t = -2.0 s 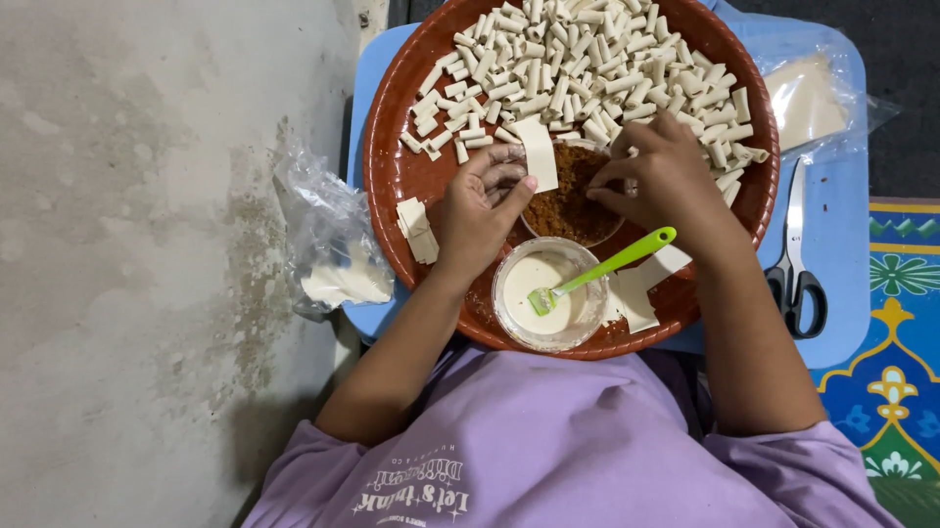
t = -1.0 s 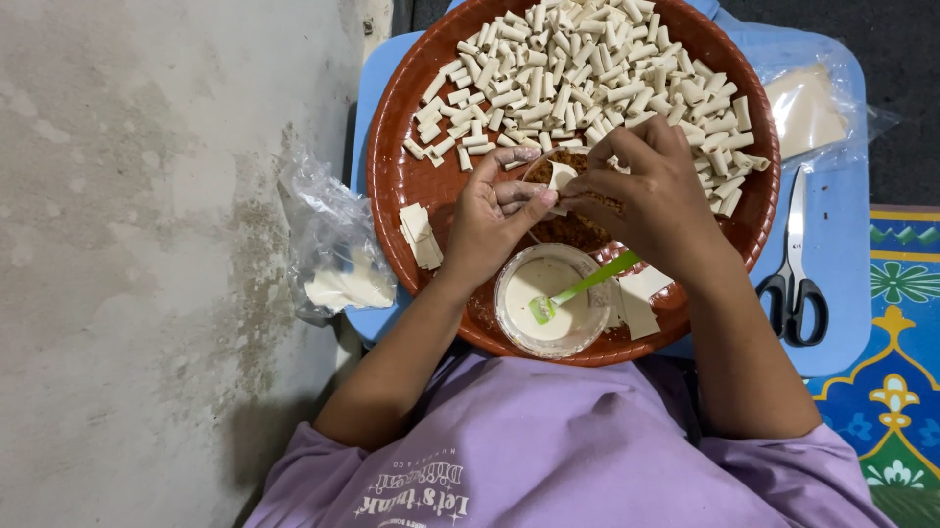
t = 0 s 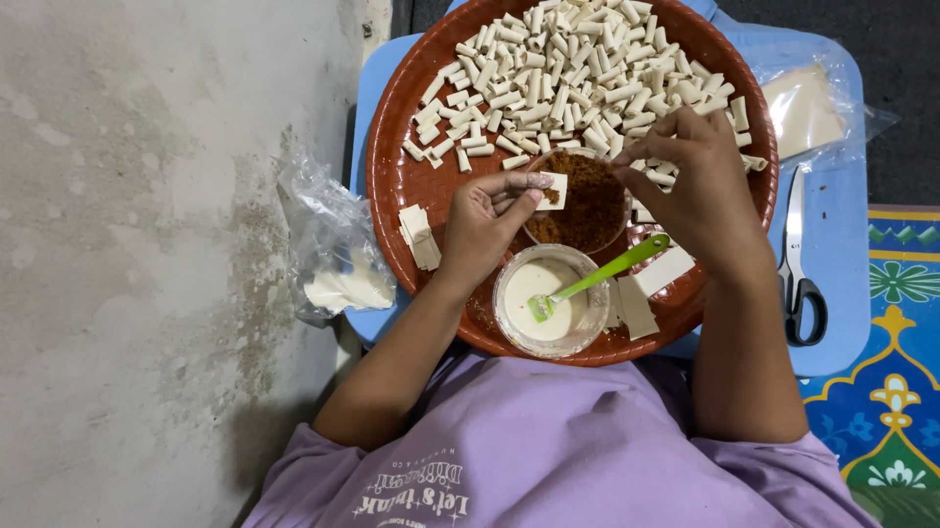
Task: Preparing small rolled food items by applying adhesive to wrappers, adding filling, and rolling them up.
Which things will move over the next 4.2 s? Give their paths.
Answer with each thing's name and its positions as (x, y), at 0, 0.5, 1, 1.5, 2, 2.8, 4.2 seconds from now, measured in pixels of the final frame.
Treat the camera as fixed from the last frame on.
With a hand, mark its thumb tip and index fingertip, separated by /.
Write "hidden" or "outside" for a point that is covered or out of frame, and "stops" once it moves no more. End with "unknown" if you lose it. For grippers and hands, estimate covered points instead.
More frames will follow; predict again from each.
left hand: (535, 200)/(541, 182) (541, 209)/(541, 176) (539, 200)/(525, 159) (536, 202)/(538, 179) (548, 203)/(543, 188) (551, 201)/(543, 181) (542, 193)/(495, 140)
right hand: (625, 181)/(621, 164) (568, 205)/(574, 184) (569, 198)/(570, 191) (559, 194)/(563, 187) (567, 212)/(570, 191) (562, 190)/(586, 159) (543, 212)/(554, 143)

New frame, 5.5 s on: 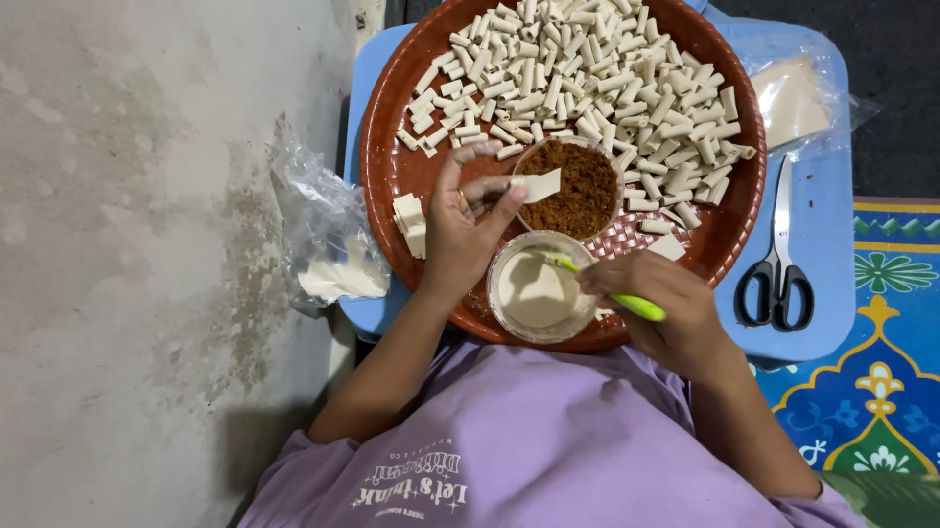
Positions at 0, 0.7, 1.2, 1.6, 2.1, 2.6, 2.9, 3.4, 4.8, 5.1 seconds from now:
cream pastry wrapper strip: (536, 186) (538, 244) (532, 260) (536, 258) (536, 265) (541, 269) (549, 270) (552, 267) (572, 265) (576, 268)
green pastry brush: (599, 283) (682, 292) (673, 275) (689, 276) (670, 267) (669, 268) (624, 275) (658, 251) stops
left hand: (520, 187)/(489, 144) (518, 251)/(504, 197) (517, 255)/(504, 209) (513, 264)/(503, 211) (514, 259)/(506, 217) (522, 266)/(513, 225) (531, 265)/(519, 224) (530, 279)/(521, 224) (559, 278)/(551, 240) (574, 284)/(563, 257)
right hand: (596, 295)/(588, 288) (742, 304)/(738, 289) (748, 278)/(725, 275) (747, 278)/(752, 270) (738, 260)/(719, 262) (728, 259)/(710, 262) (641, 262)/(665, 242) (658, 292)/(765, 307) (571, 286)/(641, 216) (585, 277)/(640, 218)

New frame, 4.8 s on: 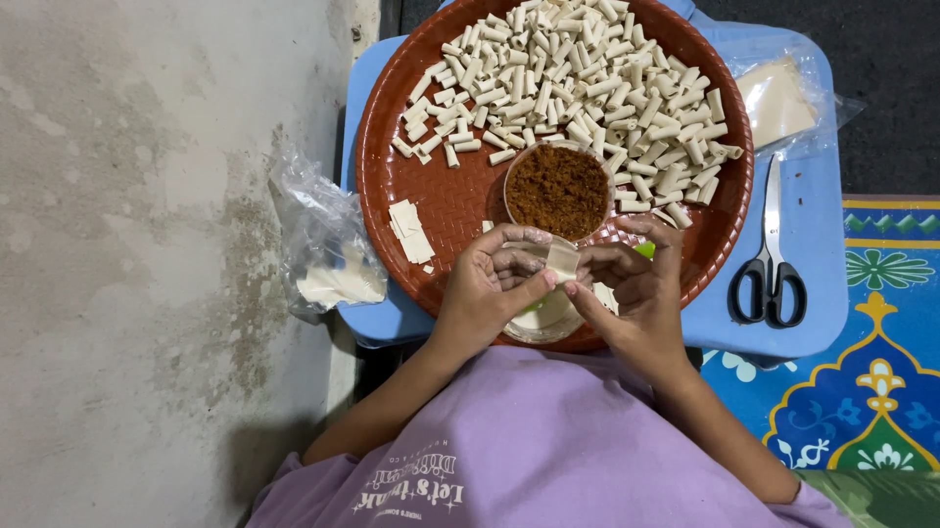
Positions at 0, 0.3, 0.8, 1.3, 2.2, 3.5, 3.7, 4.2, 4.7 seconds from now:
cream pastry wrapper strip: (562, 264) (567, 267) (566, 265) (566, 268) (562, 265) (400, 172) stops
cream pastry wrapper strip: (607, 299) (607, 299) (607, 299) (607, 299) (607, 299) (624, 302) (626, 303) (604, 299) (551, 232)
left hand: (552, 277)/(543, 241) (566, 283)/(555, 257) (563, 278)/(555, 262) (559, 281)/(553, 259) (548, 261)/(525, 226) (505, 250)/(495, 241) (522, 264)/(515, 248) (592, 320)/(598, 269) (545, 263)/(512, 213)
right hand: (564, 286)/(630, 215) (578, 277)/(629, 218) (573, 276)/(640, 217) (570, 277)/(645, 213) (564, 284)/(620, 237) (620, 296)/(644, 269) (626, 293)/(637, 245) (623, 309)/(632, 277) (580, 303)/(604, 243)

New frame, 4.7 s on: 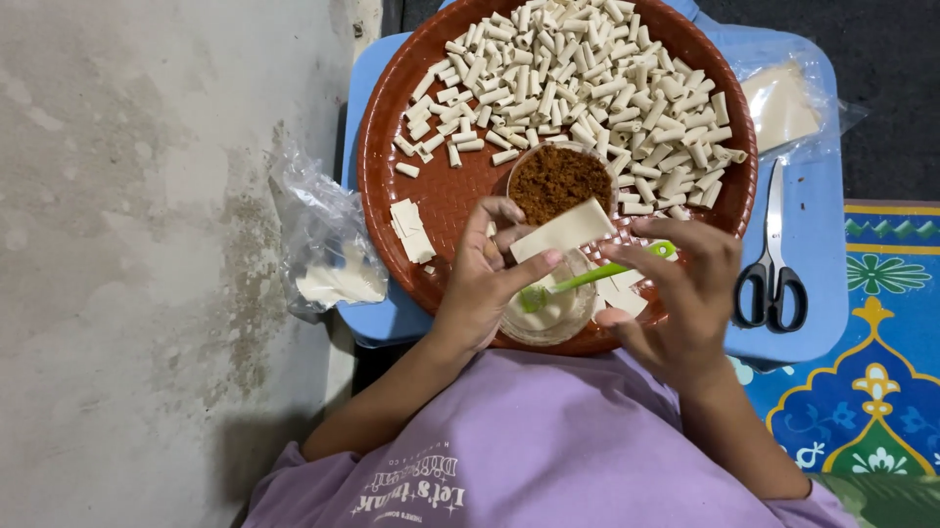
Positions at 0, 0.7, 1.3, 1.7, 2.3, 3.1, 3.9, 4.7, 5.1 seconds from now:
green pastry brush: (598, 273) (598, 273) (598, 273) (598, 273) (598, 273) (607, 286) (659, 276) (597, 276) (597, 276)
cream pastry wrapper strip: (562, 233) (563, 205) (560, 209) (562, 206) (557, 214) (517, 215) (540, 230) (505, 172) (497, 147)
left hand: (551, 265)/(519, 214) (538, 274)/(556, 199) (535, 272)/(553, 199) (537, 273)/(555, 198) (529, 247)/(546, 202) (505, 246)/(505, 209) (508, 278)/(532, 228) (495, 200)/(500, 169) (492, 183)/(490, 150)
right hand: (587, 306)/(611, 247) (531, 298)/(555, 224) (588, 301)/(571, 268) (569, 335)/(568, 246) (632, 286)/(702, 250) (622, 299)/(618, 292) (735, 266)/(732, 265) (626, 181)/(614, 166) (592, 229)/(590, 220)

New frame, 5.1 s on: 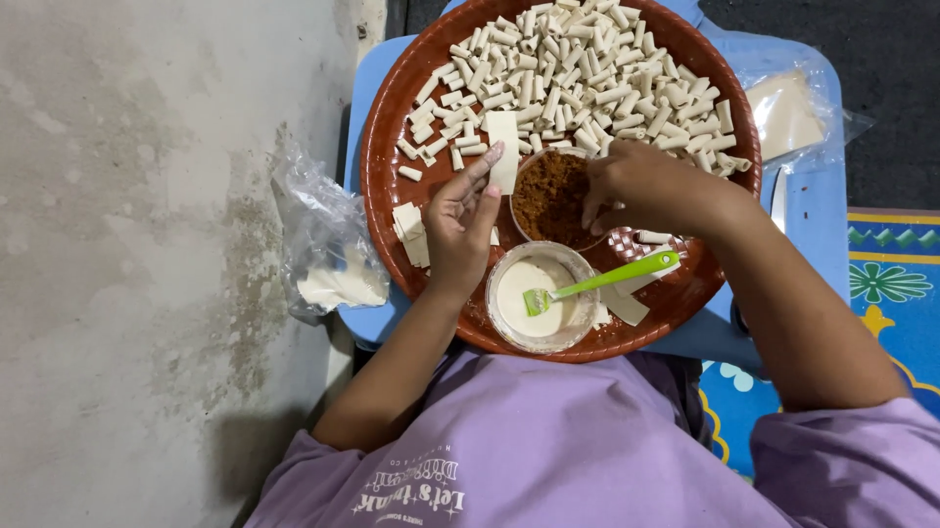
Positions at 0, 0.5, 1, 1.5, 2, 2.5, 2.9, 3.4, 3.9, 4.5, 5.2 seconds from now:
cream pastry wrapper strip: (502, 151) (500, 153) (502, 154) (502, 156) (505, 159) (536, 169) (545, 174) (547, 180) (542, 184) (538, 180) (545, 182)
left hand: (497, 186)/(495, 153) (498, 189)/(494, 151) (498, 190)/(496, 152) (499, 191)/(497, 153) (500, 195)/(500, 156) (517, 206)/(528, 165) (525, 205)/(536, 160) (532, 206)/(534, 169) (532, 200)/(531, 169) (523, 202)/(526, 168) (525, 205)/(534, 172)
right hand: (597, 233)/(595, 224) (589, 232)/(596, 221) (589, 238)/(584, 227) (590, 238)/(587, 226) (596, 218)/(596, 206) (564, 192)/(563, 179) (563, 201)/(560, 185) (564, 204)/(564, 187) (573, 191)/(570, 178) (613, 194)/(591, 186) (560, 202)/(562, 192)

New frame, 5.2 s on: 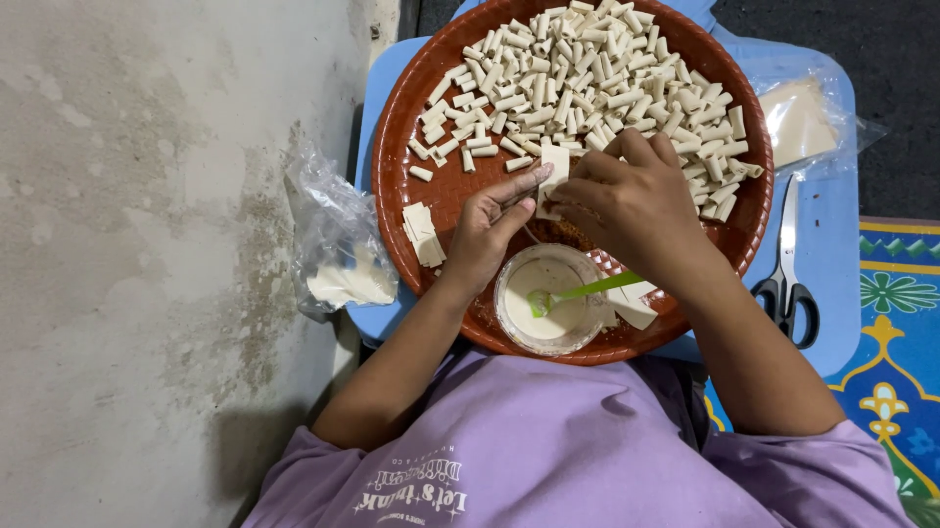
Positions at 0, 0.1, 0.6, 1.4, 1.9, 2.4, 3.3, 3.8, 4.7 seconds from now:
cream pastry wrapper strip: (554, 180) (553, 179) (557, 160) (566, 155) (560, 153) stops
left hand: (533, 203)/(543, 170) (531, 202)/(541, 169) (554, 192)/(553, 151) (563, 182)/(564, 149) (559, 177)/(552, 144) (559, 179)/(550, 145) (560, 180)/(548, 149) (551, 189)/(544, 152) (552, 182)/(543, 146)
right hand: (568, 201)/(570, 190) (571, 205)/(571, 194) (596, 168)/(603, 154) (577, 191)/(582, 177) (573, 191)/(580, 176) (576, 189)/(580, 174) (598, 179)/(604, 163) (769, 88)/(824, 46) (593, 171)/(609, 139)

